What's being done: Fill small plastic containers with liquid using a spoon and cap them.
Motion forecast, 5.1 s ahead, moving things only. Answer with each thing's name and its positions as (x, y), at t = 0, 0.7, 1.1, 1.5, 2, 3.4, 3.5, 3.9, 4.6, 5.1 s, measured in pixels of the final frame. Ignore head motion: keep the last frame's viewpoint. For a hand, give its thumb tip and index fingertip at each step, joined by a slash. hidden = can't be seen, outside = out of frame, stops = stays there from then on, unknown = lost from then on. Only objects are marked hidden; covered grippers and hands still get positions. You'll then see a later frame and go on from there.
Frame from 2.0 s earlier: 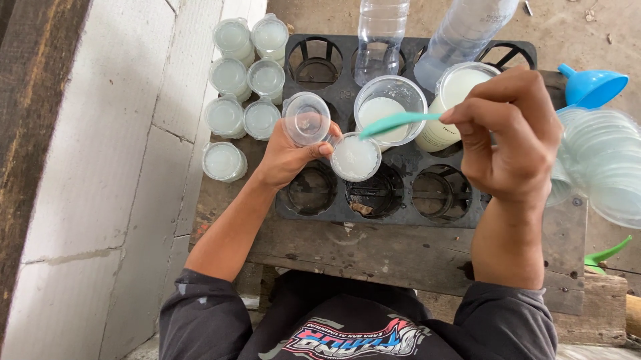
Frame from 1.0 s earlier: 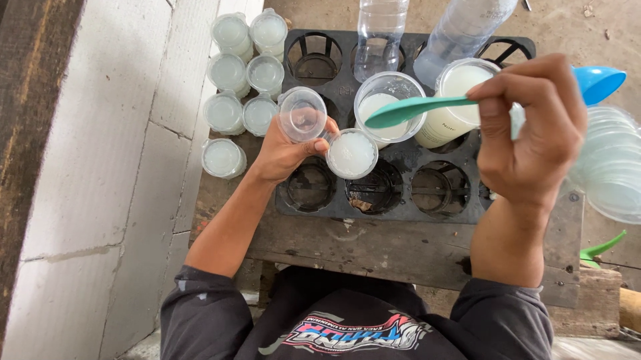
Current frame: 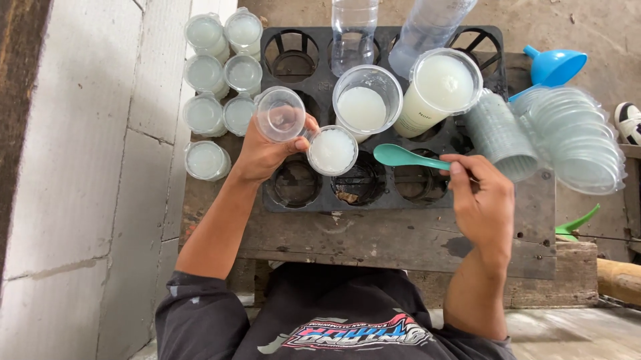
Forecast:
small clear container with hinged lid: (332, 150) (332, 151) (336, 155) (339, 163) (347, 172) (354, 180) (355, 182) (355, 183) (347, 185) (336, 191)
left hand: (312, 143)/(311, 128) (312, 142)/(311, 128) (317, 150)/(315, 134) (325, 159)/(323, 141) (326, 175)/(328, 149) (355, 200)/(356, 166) (357, 206)/(357, 170) (365, 202)/(362, 168) (355, 200)/(353, 170) (344, 206)/(343, 178)
right hand: (458, 163)/(443, 158) (422, 183)/(444, 160) (342, 195)/(386, 140) (324, 184)/(381, 127) (330, 189)/(394, 136) (338, 190)/(398, 154) (342, 187)/(398, 156) (349, 186)/(401, 158) (346, 195)/(393, 157) (362, 198)/(367, 173)

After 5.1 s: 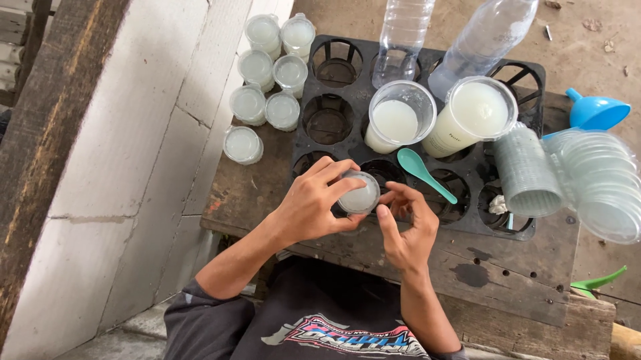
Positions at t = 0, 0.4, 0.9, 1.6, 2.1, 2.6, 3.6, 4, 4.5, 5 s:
small clear container with hinged lid: (358, 193) (357, 195) (358, 193) (359, 187) (359, 184) (360, 183) (362, 174) stops
left hand: (362, 208)/(366, 181) (360, 211)/(365, 186) (360, 212)/(369, 182) (347, 169)/(347, 173) (348, 169)/(348, 170) (350, 168)/(348, 170) (348, 168)/(345, 164) (350, 172)/(346, 163) (350, 172)/(348, 156) (366, 196)/(354, 150)
right hand: (381, 204)/(390, 182) (376, 200)/(377, 187) (376, 197)/(379, 189) (377, 192)/(379, 186) (377, 189)/(378, 185) (377, 189)/(379, 183) (379, 181)/(381, 175) (379, 180)/(381, 172) (379, 182)/(380, 169) (380, 176)/(383, 168)

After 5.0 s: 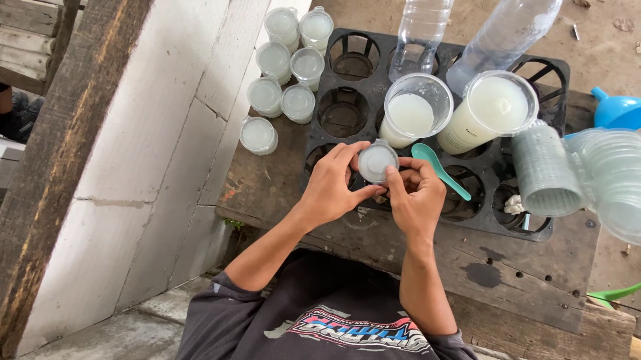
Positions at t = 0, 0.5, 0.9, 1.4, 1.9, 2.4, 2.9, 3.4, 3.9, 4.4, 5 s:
small clear container with hinged lid: (378, 163) (378, 167) (377, 170) (375, 168) (347, 172) (282, 152) (281, 146) (288, 141) (290, 138) (290, 140) (291, 144)
left hand: (378, 188)/(368, 142) (379, 190)/(373, 146) (379, 191)/(373, 150) (383, 191)/(372, 144) (363, 193)/(343, 150) (298, 172)/(272, 136) (298, 157)/(272, 129) (300, 156)/(280, 128) (297, 157)/(280, 123) (292, 160)/(284, 124) (293, 160)/(285, 128)
right hand: (392, 169)/(397, 161) (398, 161)/(400, 169) (395, 163)/(398, 171) (395, 162)/(399, 172) (384, 168)/(388, 173) (378, 176)/(391, 165) (377, 178)/(399, 156) (380, 176)/(404, 152) stops

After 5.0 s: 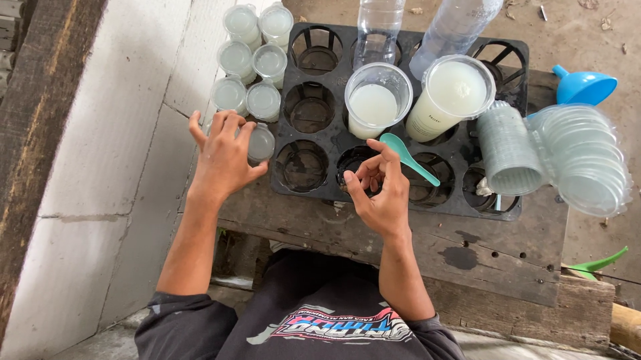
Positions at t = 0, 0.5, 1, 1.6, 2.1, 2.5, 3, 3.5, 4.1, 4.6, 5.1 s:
stack of empty clear lidded containers: (551, 153) (551, 153) (551, 153) (551, 153) (551, 153) (557, 151) (632, 145) (438, 78) (378, 80) (353, 98) (349, 97)
left hand: (264, 160)/(252, 128) (265, 158)/(253, 126) (259, 165)/(249, 129) (266, 165)/(252, 148) (294, 163)/(280, 147) (328, 156)/(318, 137) (394, 167)/(391, 144) (447, 172)/(457, 165) (377, 129)/(399, 105) (360, 146)/(371, 135) (357, 160)/(371, 138)
right hand: (350, 171)/(370, 142) (348, 172)/(368, 143) (361, 212)/(379, 187) (477, 193)/(549, 184) (466, 180)/(552, 173) (496, 179)/(555, 166) (595, 217)/outside (442, 183)/(501, 119) (377, 162)/(413, 94) (362, 170)/(374, 172) (400, 171)/(400, 183)

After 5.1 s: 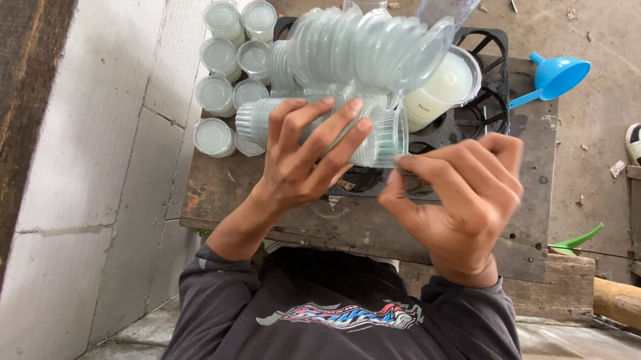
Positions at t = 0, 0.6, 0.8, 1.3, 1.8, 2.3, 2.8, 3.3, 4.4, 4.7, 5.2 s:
stack of empty clear lidded containers: (339, 88) (504, 139) (567, 189) (528, 143) (513, 127) (517, 133) (515, 134) (526, 141) (526, 141) (526, 141) (521, 130)
small clear container with hinged lid: (389, 138) (533, 201) (571, 217) outside (539, 204) (522, 201) (503, 192) (607, 203) (418, 160) (397, 160) (330, 116)
left hand: (353, 148)/(366, 125) (492, 245)/(521, 232) (548, 276)/(598, 278) (511, 182)/(537, 179) (494, 165)/(508, 168) (490, 147)/(511, 145) (485, 142)/(508, 136) (457, 220)/(529, 210) (396, 151)/(405, 122) (381, 152)/(386, 132) (298, 117)/(299, 84)
right hand: (397, 156)/(398, 168) outside outside (640, 293)/(629, 291) (541, 233)/(550, 237) (523, 229)/(532, 231) (510, 217)/(512, 221) (609, 232)/(603, 231) (431, 178)/(433, 176) (420, 179)/(409, 179) (500, 153)/(547, 138)

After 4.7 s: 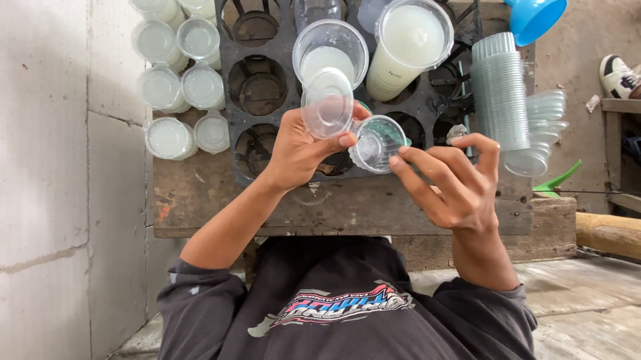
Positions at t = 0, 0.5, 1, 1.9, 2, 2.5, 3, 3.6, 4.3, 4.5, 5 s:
teal plastic spoon: (368, 122) (368, 122) (368, 122) (368, 122) (368, 122) (368, 122) (365, 120) (410, 70) (341, 49) (340, 52) (344, 60)
stack of empty clear lidded containers: (513, 100) (506, 86) (510, 64) (487, 43) (487, 41) (448, 43) stops
small clear container with hinged lid: (378, 144) (294, 107) (285, 94) (280, 92) (281, 93) (278, 91) (284, 96) (281, 104) (282, 109) (284, 112) (292, 117)
left hand: (359, 137)/(361, 113) (257, 115)/(251, 74) (254, 100)/(252, 75) (253, 94)/(251, 73) (256, 95)/(254, 74) (252, 93)/(250, 73) (262, 92)/(259, 77) (252, 99)/(262, 82) (254, 98)/(261, 86) (256, 102)/(263, 88) (265, 107)/(271, 96)
right hand: (405, 163)/(393, 163) (486, 114)/(533, 90) (486, 101)/(530, 83) (416, 83)/(476, 33) (418, 83)/(476, 37) (429, 135)/(441, 115) (394, 143)/(403, 125) (495, 60)/(504, 58) (391, 25)/(381, 27) (384, 25)/(376, 31) (392, 25)/(379, 34)

